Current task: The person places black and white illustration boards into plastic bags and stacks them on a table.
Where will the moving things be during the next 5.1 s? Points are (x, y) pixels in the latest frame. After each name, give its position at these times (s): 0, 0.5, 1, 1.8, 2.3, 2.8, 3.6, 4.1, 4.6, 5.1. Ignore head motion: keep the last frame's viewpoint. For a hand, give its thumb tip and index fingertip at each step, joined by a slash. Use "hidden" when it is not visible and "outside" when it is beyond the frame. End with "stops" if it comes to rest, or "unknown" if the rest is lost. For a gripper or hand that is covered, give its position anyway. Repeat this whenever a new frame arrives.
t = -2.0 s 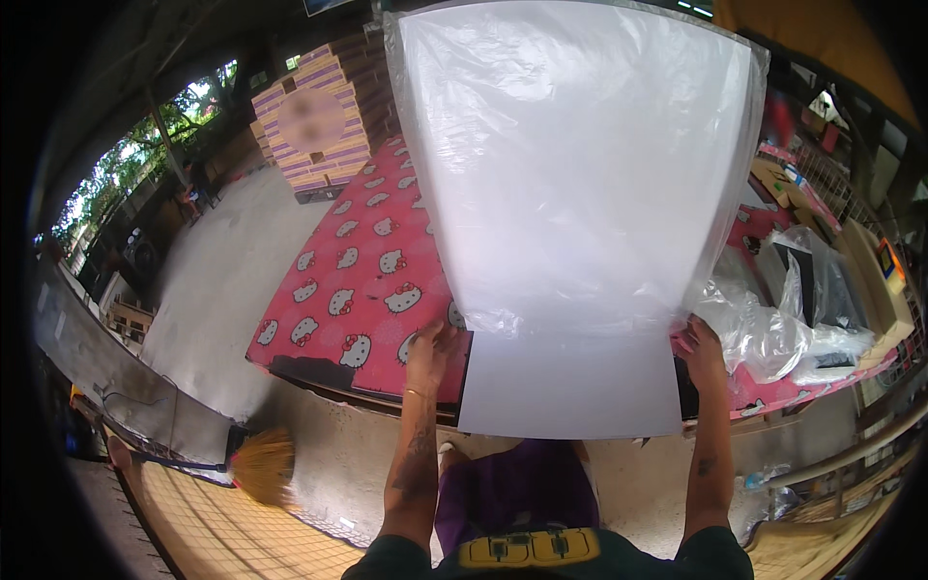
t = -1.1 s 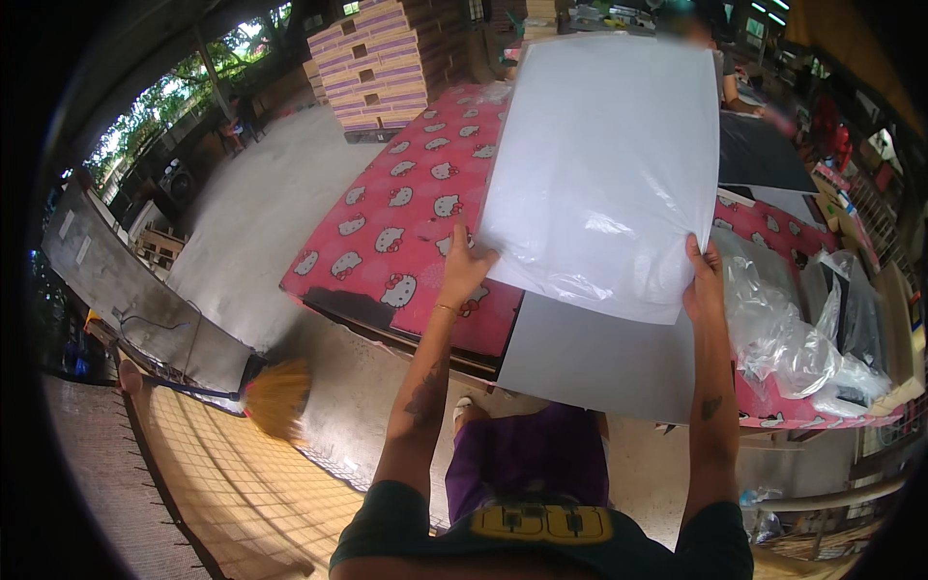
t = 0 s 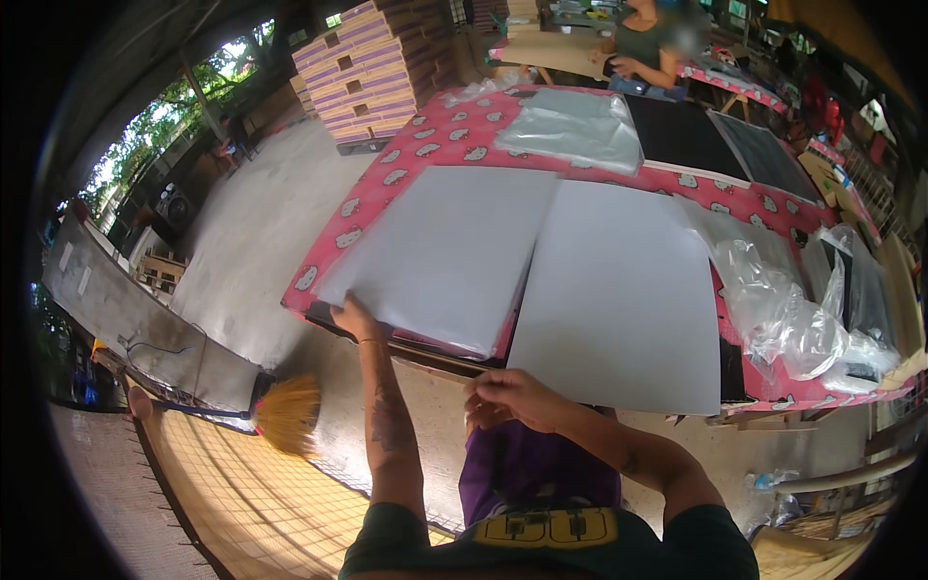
white illustration board: (447, 254) (393, 244) (409, 247) stops
clear plastic bag: (447, 254) (393, 244) (409, 247) stops
clear plastic bag: hidden (764, 295) (773, 282) (552, 336) (591, 313) (569, 349) (556, 331) (565, 347) (589, 407) (578, 391)
left hand: (351, 290)/(346, 289) (305, 297)/(307, 303) (483, 303)/(463, 272) (492, 288)/(503, 296) (445, 268)/(420, 242) (575, 326)/(571, 328) (572, 347)/(567, 348) (512, 331)/(513, 329) (562, 388)/(578, 380) (514, 402)/(513, 389)
right hand: (487, 382)/(475, 388) (691, 311)/(701, 290) (721, 280)/(722, 267) (597, 353)/(597, 337) (684, 291)/(673, 298) (630, 345)/(636, 314) (594, 358)/(598, 359) (619, 395)/(628, 369) (619, 415)/(601, 407) (719, 424)/(722, 408)

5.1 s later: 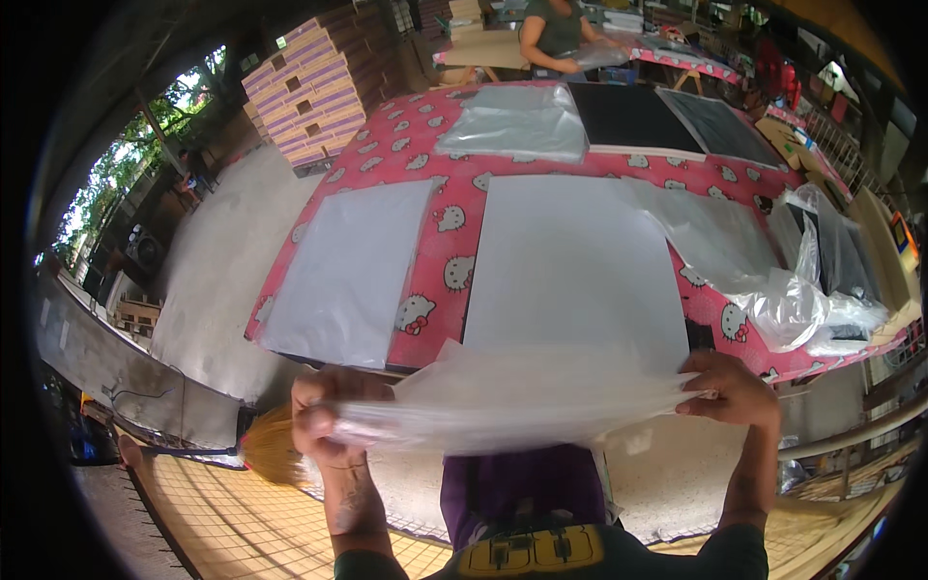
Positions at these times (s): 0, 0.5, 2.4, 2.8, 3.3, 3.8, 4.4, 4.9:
black and white illustration board: (573, 275) (573, 275) (573, 275) (579, 300) (578, 332) (562, 142) (581, 140) (570, 148)
clear plastic bag: (515, 403) (521, 447) (554, 442) (565, 443) (565, 432) (562, 142) (584, 94) (570, 148)
left hand: (450, 419)/(449, 406) (383, 409)/(411, 397) (445, 418)/(442, 404) (454, 420)/(447, 389) (330, 379)/(349, 358) (376, 167)/(384, 151) (399, 173)/(410, 162) (438, 292)/(443, 289)
right hand: (688, 417)/(691, 398) (632, 455)/(625, 432) (697, 426)/(695, 392) (694, 432)/(701, 385) (787, 372)/(772, 331) (750, 177)/(735, 166) (775, 186)/(760, 169) (702, 296)/(698, 289)

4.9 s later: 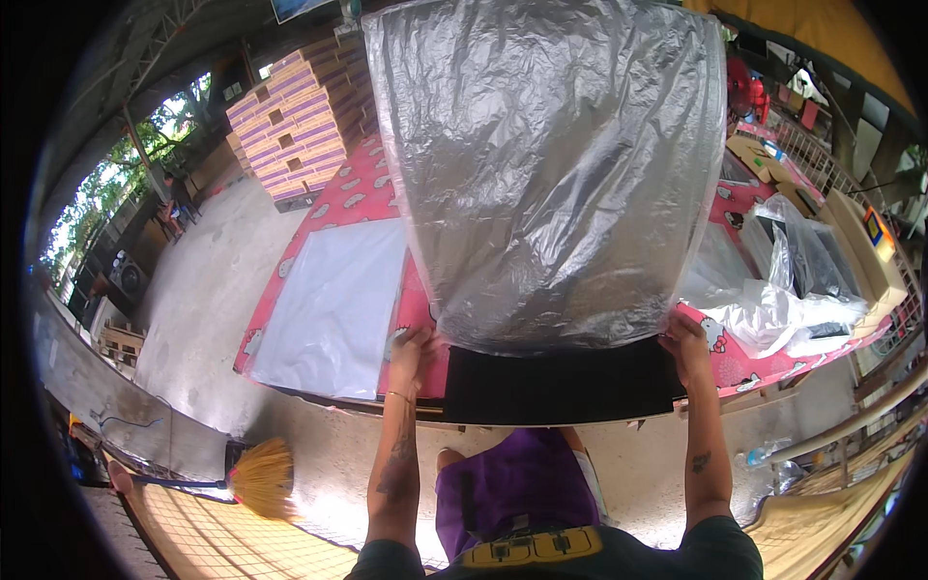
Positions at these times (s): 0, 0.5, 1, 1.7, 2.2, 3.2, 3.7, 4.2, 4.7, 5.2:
black and white illustration board: (548, 181) (561, 172) (488, 170) (327, 286) (319, 310) stops
clear plastic bag: (548, 181) (561, 172) (488, 171) (327, 286) (319, 310) stops
clear plastic bag: hidden hidden hidden (677, 260) (677, 260) (737, 259) (611, 265) (450, 250) (494, 294) (507, 302)
crumpled clear plastic bags: (754, 312) (754, 312) (754, 312) (754, 312) (754, 312) (789, 272) (698, 268) (753, 292) stops
left hand: (426, 323)/(431, 320) (417, 293)/(418, 285) (396, 264)/(409, 245) (263, 352)/(269, 353) (256, 368)/(261, 377) (258, 330)/(245, 324) (530, 283)/(538, 277) (342, 269)/(350, 266) (481, 291)/(469, 289) (512, 332)/(505, 324)
right hand: (679, 313)/(676, 307) (666, 264)/(669, 260) (589, 275)/(584, 265) (563, 410)/(545, 397) (738, 531)/(684, 563) (820, 200)/(818, 205) (570, 314)/(564, 273) (716, 260)/(727, 226) (584, 311)/(575, 299) (564, 330)/(559, 323)

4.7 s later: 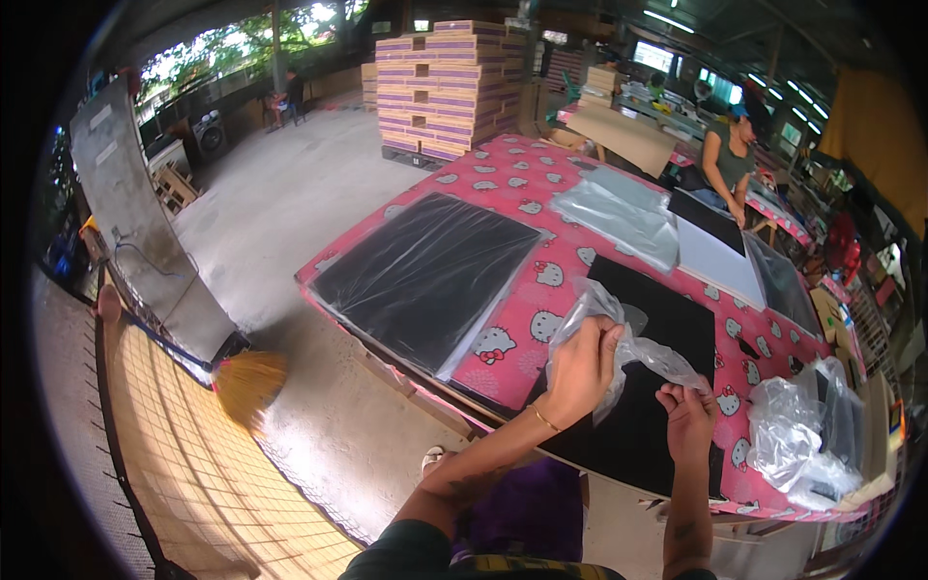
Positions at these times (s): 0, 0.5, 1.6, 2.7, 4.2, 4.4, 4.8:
clear plastic bag: (616, 341) (618, 352) (622, 404) (612, 367) (579, 423) (618, 453) (584, 477)
left hand: (625, 335)/(615, 329) (622, 381)/(617, 371) (527, 366)/(528, 340) (533, 376)/(510, 365) (511, 356)/(524, 366) (506, 413)/(514, 414) (488, 424)/(498, 417)
right hand: (682, 388)/(678, 375) (657, 397)/(655, 389) (723, 443)/(720, 415) (695, 471)/(704, 463) (679, 491)/(662, 491) (729, 458)/(709, 460) (680, 516)/(682, 507)

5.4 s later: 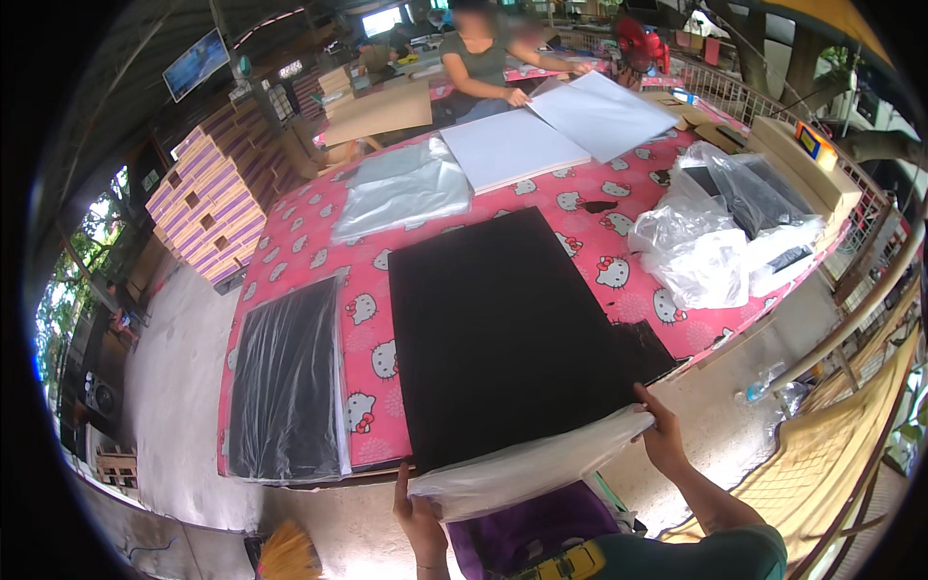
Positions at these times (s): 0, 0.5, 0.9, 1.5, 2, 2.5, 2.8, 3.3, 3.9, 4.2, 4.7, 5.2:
black and white illustration board: (503, 331) (510, 341) (522, 372) (440, 163) (438, 178) (430, 177) (443, 186) (456, 229) (332, 343) (270, 353) (286, 379) (286, 376)
clear plastic bag: (529, 467) (542, 462) (553, 447) (419, 120) (422, 122) (431, 177) (443, 186) (456, 231) (331, 345) (269, 354) (286, 379) (286, 376)
left hand: (419, 497)/(411, 468) (417, 497)/(410, 479) (299, 471)/(291, 434) (238, 275)/(243, 256) (271, 288)/(281, 269) (372, 373)/(374, 369) (377, 371)/(383, 372) (371, 355)/(369, 348) (280, 400)/(270, 394) (231, 436)/(233, 432) (226, 448)/(228, 451) (228, 452)/(213, 462)
right hand: (646, 425)/(641, 384) (659, 398)/(657, 389) (733, 318)/(700, 273) (631, 113)/(620, 119) (632, 149)/(617, 147) (603, 275)/(593, 279) (611, 283)/(602, 290) (578, 271)/(577, 258) (445, 443)/(439, 441) (515, 407)/(508, 408) (620, 323)/(617, 313) (708, 249)/(731, 230)

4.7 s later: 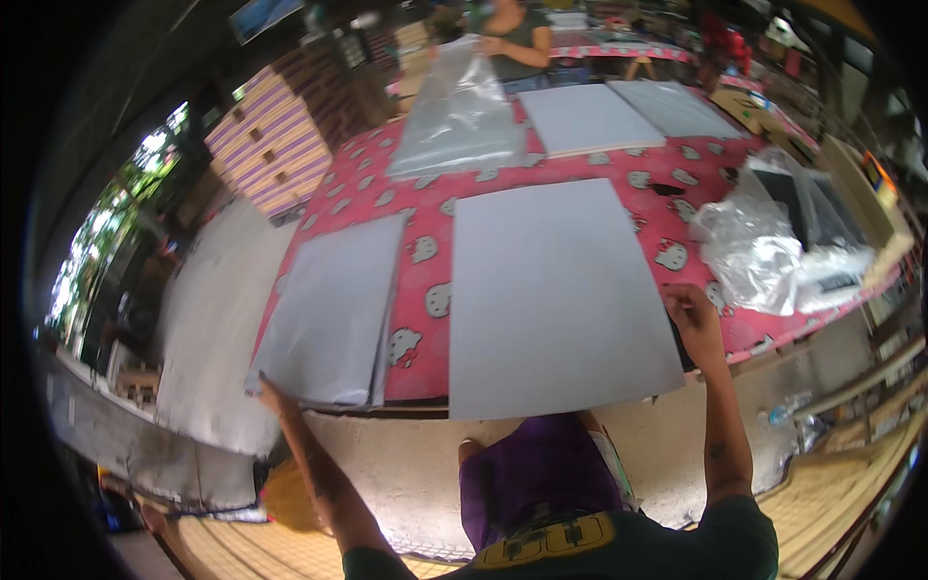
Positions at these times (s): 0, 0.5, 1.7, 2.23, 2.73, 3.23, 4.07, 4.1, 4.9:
clear plastic bag: (750, 249) (741, 240) (532, 293) (521, 299) (520, 342) (496, 348) (478, 356) (475, 358) (474, 331)
crumpled clear plastic bags: (751, 254) (751, 254) (720, 266) (710, 274) stops
left hand: (257, 372)/(258, 376) (258, 375)/(241, 384) (468, 310)/(464, 297) (558, 379)/(559, 344) (489, 368)/(481, 356) (533, 372)/(524, 364) (511, 366)/(506, 362) (504, 366)/(499, 362) (509, 366)/(498, 371)
right hand: (669, 302)/(667, 292) (761, 250)/(785, 236) (657, 304)/(657, 271) (567, 328)/(559, 322) (568, 345)/(559, 337) (546, 373)/(539, 365) (550, 379)/(547, 374) (546, 380)/(544, 376) (532, 379)/(524, 373)

